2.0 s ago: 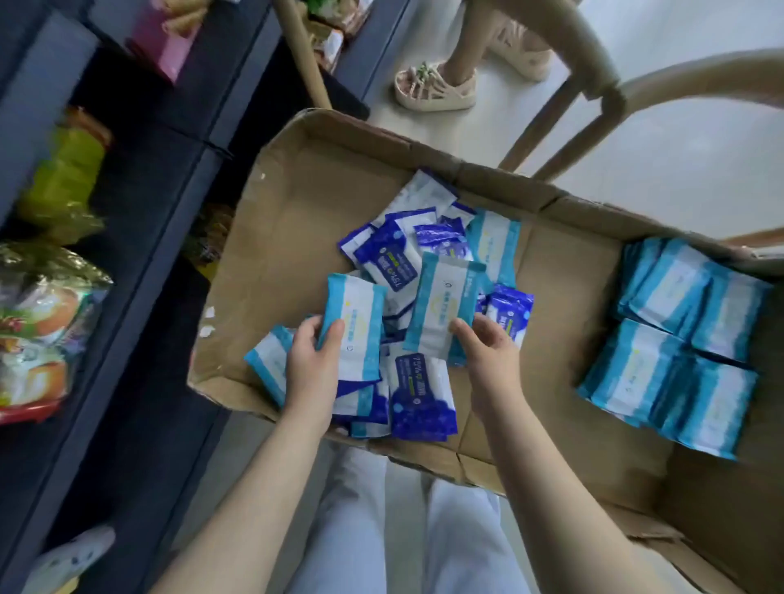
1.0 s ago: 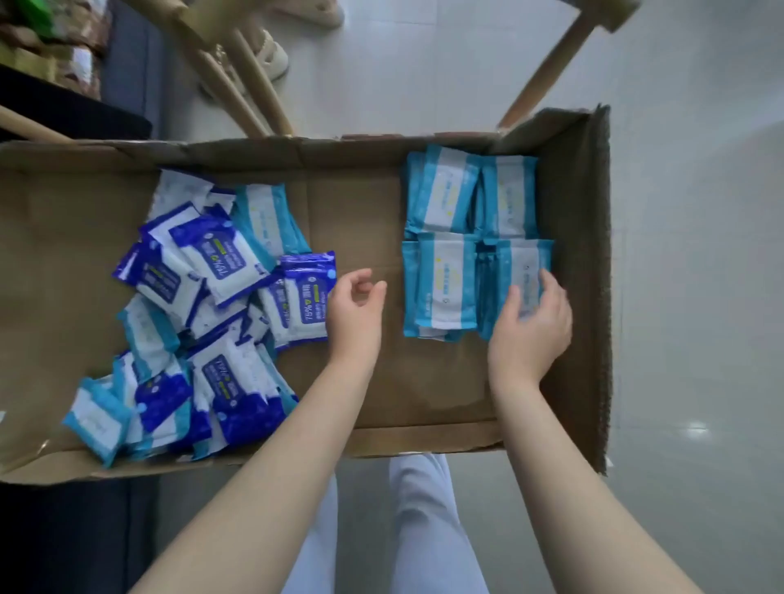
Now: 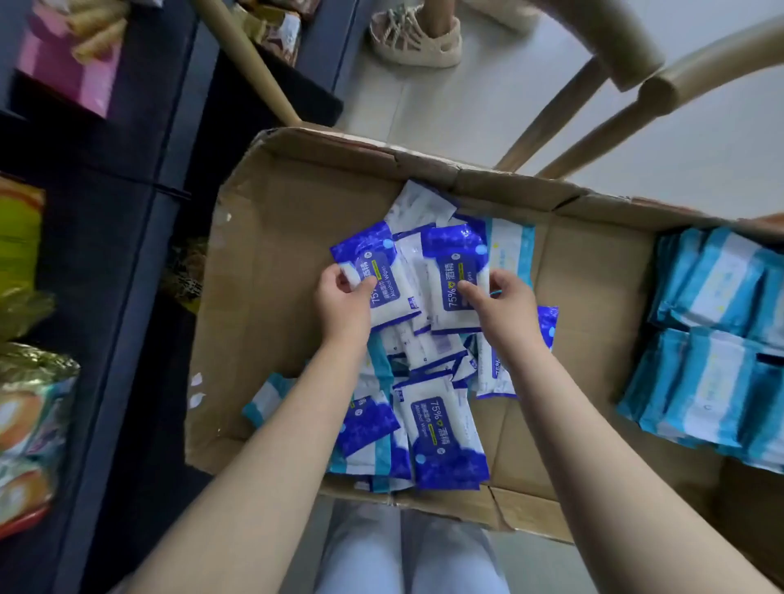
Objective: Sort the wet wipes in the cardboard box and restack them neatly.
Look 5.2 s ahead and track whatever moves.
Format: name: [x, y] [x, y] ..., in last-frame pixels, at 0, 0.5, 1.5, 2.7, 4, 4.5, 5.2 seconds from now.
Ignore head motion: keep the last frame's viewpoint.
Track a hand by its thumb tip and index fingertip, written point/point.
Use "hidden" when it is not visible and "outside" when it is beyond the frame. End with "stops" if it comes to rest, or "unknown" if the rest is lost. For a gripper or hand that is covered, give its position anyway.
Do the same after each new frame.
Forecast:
blue and white alcohol wipe pack: [374, 276] [359, 277] [299, 209] [297, 211] hidden hidden hidden
blue and white alcohol wipe pack: [456, 277] [386, 218] [357, 218] [357, 225] hidden hidden hidden
blue and white alcohol wipe pack: hidden hidden [392, 323] [388, 311] [300, 201] stops
blue and white alcohol wipe pack: hidden hidden [472, 288] [474, 320] [360, 213] stops
blue and white alcohol wipe pack: hidden hidden hidden [479, 361] [479, 361] [473, 345] [411, 327]
blue and white alcohol wipe pack: [419, 208] [419, 208] [419, 208] [419, 208] [419, 208] [419, 208] [455, 257]
left hand: [372, 278]/[356, 267] [348, 264]/[343, 258] [288, 209]/[276, 190] [385, 320]/[377, 307] [350, 261]/[341, 244] [454, 337]/[419, 329] [396, 322]/[396, 318]
right hand: [460, 282]/[467, 293] [393, 221]/[388, 232] [362, 216]/[378, 215] [476, 316]/[495, 307] [457, 245]/[496, 234] [479, 265]/[501, 255] [474, 246]/[478, 239]

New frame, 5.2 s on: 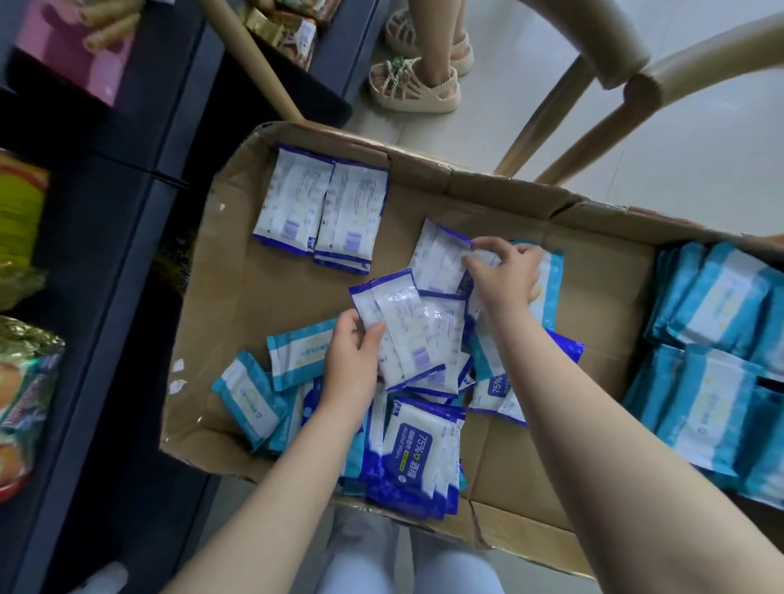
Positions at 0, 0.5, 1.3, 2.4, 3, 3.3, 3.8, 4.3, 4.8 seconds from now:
blue and white alcohol wipe pack: [398, 328] [301, 273] [296, 196] [281, 196] hidden hidden hidden hidden hidden
blue and white alcohol wipe pack: [441, 257] [428, 238] [334, 201] [344, 198] hidden hidden hidden hidden hidden
blue and white alcohol wipe pack: [441, 337] [441, 337] hidden [346, 283] [287, 196] [279, 197] stops
blue and white alcohol wipe pack: hidden hidden [451, 272] [465, 266] [341, 210] stops
teal wet wipe pack: [251, 399] [251, 399] [251, 399] [251, 399] [251, 399] [251, 399] [247, 392] [339, 370] [621, 469]
teal wet wipe pack: [304, 353] [304, 353] [304, 353] [304, 353] [304, 353] [304, 353] [305, 346] [474, 365] [704, 514]
left hand: [379, 321]/[379, 317] [264, 253]/[284, 258] [280, 214]/[281, 176] [323, 295]/[313, 278] [267, 213]/[274, 181] [246, 320]/[242, 288] [263, 388]/[234, 395] [339, 367]/[342, 370] [595, 472]/[595, 452]
right hand: [466, 250]/[471, 243] [467, 202]/[469, 200] [351, 214]/[398, 188] [484, 261]/[498, 253] [353, 197]/[374, 191] [333, 302]/[358, 302] [332, 332]/[350, 331] [484, 385]/[509, 375] [702, 542]/[714, 529]

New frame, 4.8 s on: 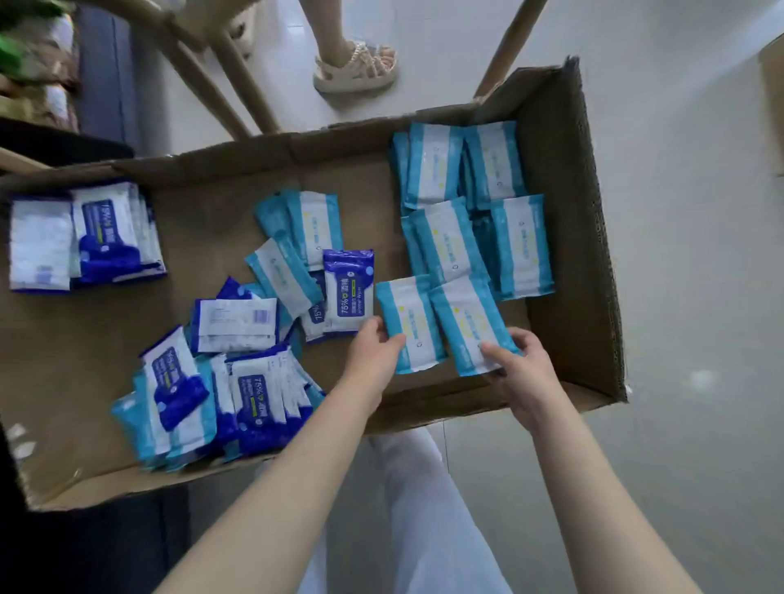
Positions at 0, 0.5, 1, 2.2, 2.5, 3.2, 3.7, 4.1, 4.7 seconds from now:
teal wet wipe pack: [410, 323] [450, 348] [464, 338] stops
teal wet wipe pack: [473, 323] [512, 340] [511, 329] stops
blue and white alcohol wipe pack: [235, 325] [235, 325] [235, 325] [220, 306] [59, 256] [47, 241] stops
blue and white alcohol wipe pack: [348, 290] [348, 290] [348, 290] [348, 282] [242, 231] [108, 225] stops
blue and white alcohol wipe pack: [174, 376] [174, 376] [174, 376] [174, 376] [174, 376] [174, 376] [174, 376] [173, 366] [118, 359]
blue and white alcohol wipe pack: hidden hidden hidden hidden [238, 305] [238, 305] [238, 305] [237, 303] [228, 287]
left hand: [400, 336]/[397, 322] [436, 358]/[435, 350] [397, 347]/[398, 337] [202, 305]/[206, 304] [34, 256]/[46, 252] [42, 270]/[25, 242] [49, 310]/[30, 292] [181, 365]/[154, 367] [114, 374]/[101, 374]
right hand: [480, 344]/[494, 332] [516, 356]/[535, 350] [497, 338]/[515, 333] [347, 285]/[355, 286] [239, 232]/[244, 240] [99, 219]/[134, 197] [178, 256]/[201, 247] [229, 314]/[260, 286] [250, 294]/[247, 283]

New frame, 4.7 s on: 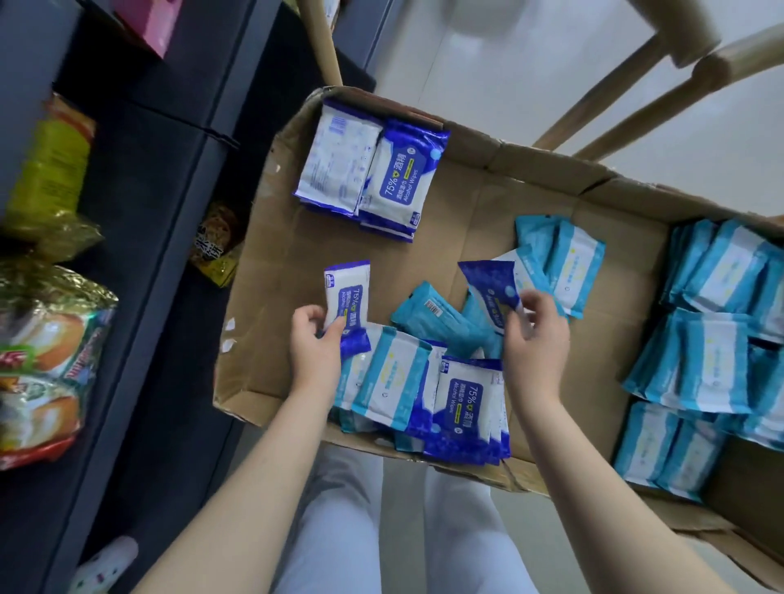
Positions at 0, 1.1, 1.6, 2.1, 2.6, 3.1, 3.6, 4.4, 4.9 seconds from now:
blue and white alcohol wipe pack: [348, 306] [314, 257] stops
blue and white alcohol wipe pack: [492, 294] [367, 267] stops
teal wet wipe pack: [392, 377] [395, 371] [398, 372] [492, 391] [639, 458] [658, 451] stops
teal wet wipe pack: [436, 320] [432, 318] [482, 308] [582, 407] [694, 478] [707, 465] [713, 475] stops
blue and white alcohol wipe pack: [463, 410] [463, 410] [463, 410] [463, 410] [463, 410] [463, 410] [461, 410] [457, 410] [488, 402]
left hand: [338, 318]/[326, 312] [397, 370]/[375, 351] [397, 377]/[369, 362] [476, 400]/[466, 374] [624, 449]/[624, 438] [653, 454]/[638, 426] [528, 395]/[530, 383] [366, 366]/[344, 341] [404, 373]/[390, 362]
right hand: [515, 313]/[514, 300] [443, 329]/[459, 312] [504, 312]/[507, 306] [618, 417]/[617, 409] [741, 496]/[742, 491] [759, 492]/[761, 482] [651, 454]/[648, 442] [462, 398]/[495, 393] [505, 388]/[513, 389]

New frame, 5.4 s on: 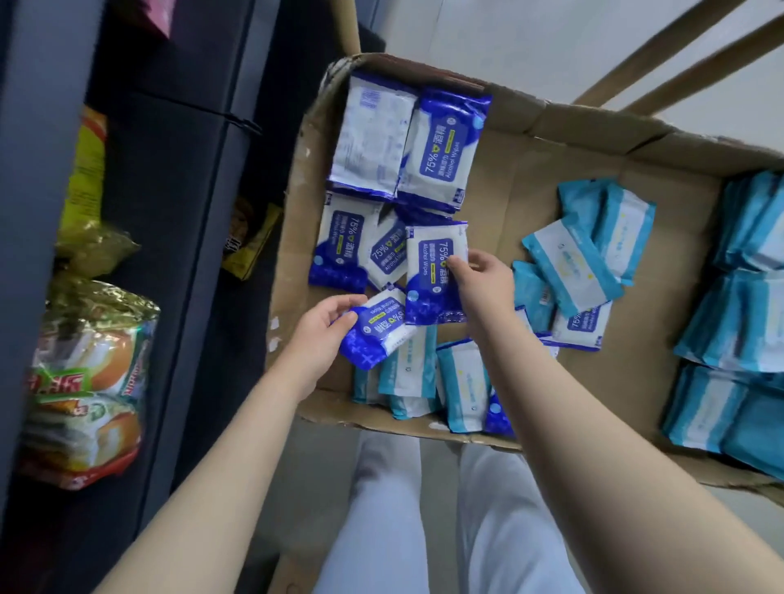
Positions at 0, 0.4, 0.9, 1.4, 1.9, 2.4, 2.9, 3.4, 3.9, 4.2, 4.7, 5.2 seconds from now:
teal wet wipe pack: [757, 321] [757, 321] [757, 321] [757, 321] [757, 321] [757, 321] [757, 321] [757, 321] [757, 321] [757, 321] [757, 321] outside
blue and white alcohol wipe pack: [379, 327] [340, 294] [350, 249] [358, 245] [354, 236] [350, 241] stops
blue and white alcohol wipe pack: [436, 272] [454, 281] [410, 252] [435, 261] [413, 254] stops
teal wet wipe pack: [366, 385] [366, 385] [366, 385] [366, 385] [366, 385] [374, 366] [392, 375] [692, 434] [731, 423] [711, 413] stops
teal wet wipe pack: [409, 361] [409, 361] [409, 361] [409, 361] [409, 361] [406, 347] [505, 369] [750, 454] outside [767, 431] stops
left hand: [351, 312]/[365, 298] [304, 298]/[309, 277] [343, 275]/[328, 244] [365, 269]/[344, 225] [363, 262]/[337, 215] [374, 357]/[374, 380] [368, 369]/[373, 390] [666, 403]/[671, 396] [719, 406]/[714, 399] [692, 397]/[692, 392] [734, 331]/[708, 306] outside/[765, 301]
right hand: [449, 255]/[447, 254] [469, 274]/[469, 272] [415, 246]/[424, 248] [447, 246]/[456, 245] [430, 252]/[441, 242] [410, 348]/[430, 344] [516, 359]/[521, 349] [754, 451]/[763, 439] outside outside/[780, 424] outside outside

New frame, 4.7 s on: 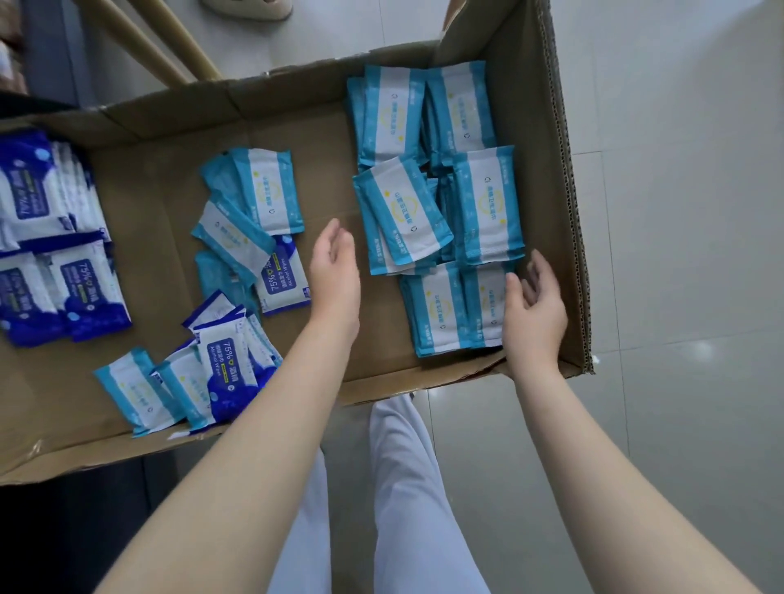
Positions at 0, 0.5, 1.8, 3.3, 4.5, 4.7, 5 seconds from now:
teal wet wipe pack: [404, 211] [421, 205] stops
teal wet wipe pack: [138, 391] [138, 391] [138, 389] [296, 169] [401, 110] stops
teal wet wipe pack: [189, 386] [189, 386] [194, 385] [387, 129] [458, 105] stops
blue and white alcohol wipe pack: [228, 366] [228, 366] [228, 366] [228, 366] [228, 366] [217, 344] [214, 343]
blue and white alcohol wipe pack: hidden hidden hidden hidden [257, 329] [251, 325] [226, 333]
left hand: [345, 237]/[336, 222] [384, 220]/[377, 195] [118, 392]/[125, 393] [270, 180]/[282, 169] [181, 327]/[177, 324] [224, 345]/[220, 357] [231, 339]/[226, 348]
right hand: [512, 276]/[534, 252] [486, 252]/[493, 231] [184, 374]/[215, 340] [412, 134]/[420, 129] [281, 300]/[291, 286] [265, 330]/[278, 320] [250, 328]/[246, 330]

